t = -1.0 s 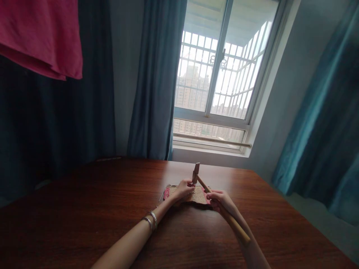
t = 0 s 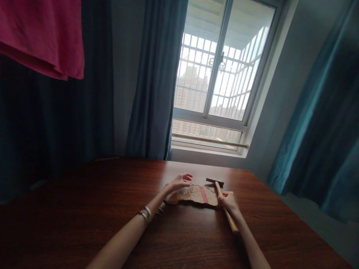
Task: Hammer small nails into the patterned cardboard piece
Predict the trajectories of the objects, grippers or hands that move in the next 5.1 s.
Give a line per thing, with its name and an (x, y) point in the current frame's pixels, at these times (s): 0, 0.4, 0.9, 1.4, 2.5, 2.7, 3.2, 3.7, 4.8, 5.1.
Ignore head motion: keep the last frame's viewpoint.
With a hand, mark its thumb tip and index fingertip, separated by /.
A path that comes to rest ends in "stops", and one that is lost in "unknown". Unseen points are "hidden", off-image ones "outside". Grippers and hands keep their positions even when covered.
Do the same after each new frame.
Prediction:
small metal nail: hidden (160, 196) (159, 195) (159, 189) (199, 187) (199, 185) (194, 185) stops
left hand: (190, 185)/(193, 178) (166, 186)/(165, 185) (158, 201)/(155, 197) (155, 192)/(154, 190) (189, 184)/(187, 185) (187, 186)/(186, 181) (183, 188)/(184, 184) (183, 187)/(185, 182) (195, 186)/(194, 183) (196, 185)/(195, 185)
right hand: (221, 197)/(218, 197) (221, 198)/(218, 197) (218, 198)/(219, 200) (224, 189)/(222, 186) (202, 187)/(200, 187) (200, 183)/(199, 183) (195, 184)/(193, 183) (195, 184)/(193, 184) (195, 187)/(192, 188) (195, 187)/(192, 189)

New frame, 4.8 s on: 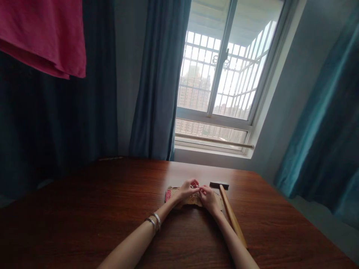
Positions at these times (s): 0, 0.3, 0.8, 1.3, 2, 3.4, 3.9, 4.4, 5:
wooden-handled hammer: (229, 209) (229, 209) (229, 209) (230, 211) (232, 201) (223, 207) stops
right hand: (200, 190)/(196, 191) (200, 190)/(197, 192) (201, 190)/(198, 190) (227, 203)/(229, 203) (224, 188)/(222, 191) (214, 193)/(215, 201) stops

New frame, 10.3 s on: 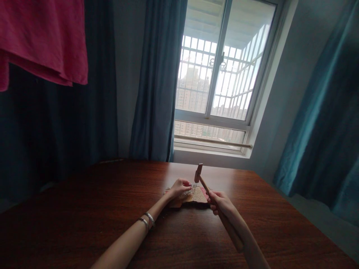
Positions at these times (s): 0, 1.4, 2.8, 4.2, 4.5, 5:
wooden-handled hammer: (217, 205) (212, 208) (214, 208) (221, 203) (224, 204) (225, 207)
left hand: (192, 188)/(191, 187) (193, 188)/(191, 190) (194, 187)/(193, 189) (194, 191)/(194, 187) (190, 195)/(189, 183) (183, 209)/(185, 189)
right hand: (207, 190)/(209, 196) (204, 193)/(204, 200) (205, 192)/(207, 199) (213, 196)/(213, 196) (218, 197)/(217, 197) (221, 199)/(219, 196)

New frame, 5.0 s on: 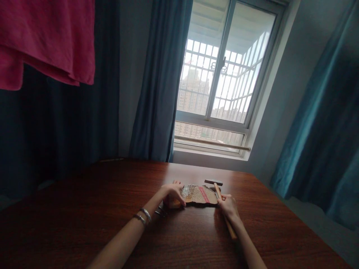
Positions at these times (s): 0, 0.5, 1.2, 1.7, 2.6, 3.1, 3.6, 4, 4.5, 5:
small metal nail: (160, 214) (160, 214) (160, 214) (160, 214) (154, 217) (173, 192) (193, 197) (189, 185) (191, 182) (195, 186)
left hand: (182, 208)/(185, 189) (182, 206)/(186, 188) (181, 207)/(186, 187) (176, 189)/(175, 183) (152, 216)/(154, 208) (175, 197)/(172, 200) (194, 196)/(193, 199) (189, 184)/(190, 186) (191, 181)/(191, 178) (194, 188)/(194, 184)
right hand: (220, 199)/(217, 197) (220, 200)/(217, 198) (220, 204)/(218, 202) (219, 198)/(222, 196) (220, 197)/(218, 195) (211, 195)/(208, 194) (194, 201)/(191, 199) (200, 191)/(199, 190) (199, 184)/(196, 183) (198, 186)/(195, 185)

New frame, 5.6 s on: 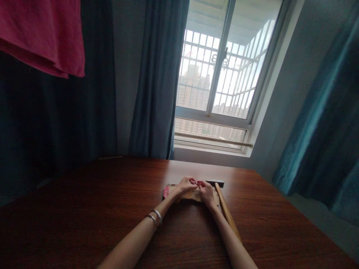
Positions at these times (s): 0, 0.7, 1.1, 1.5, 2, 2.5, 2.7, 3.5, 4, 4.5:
right hand: (199, 183)/(196, 183) (199, 184)/(196, 182) (199, 185)/(195, 184) (199, 186)/(195, 186) (199, 187)/(195, 188) (221, 189)/(222, 189) (222, 202)/(225, 203) (221, 190)/(219, 193) (217, 191)/(214, 194) (216, 190)/(215, 196)

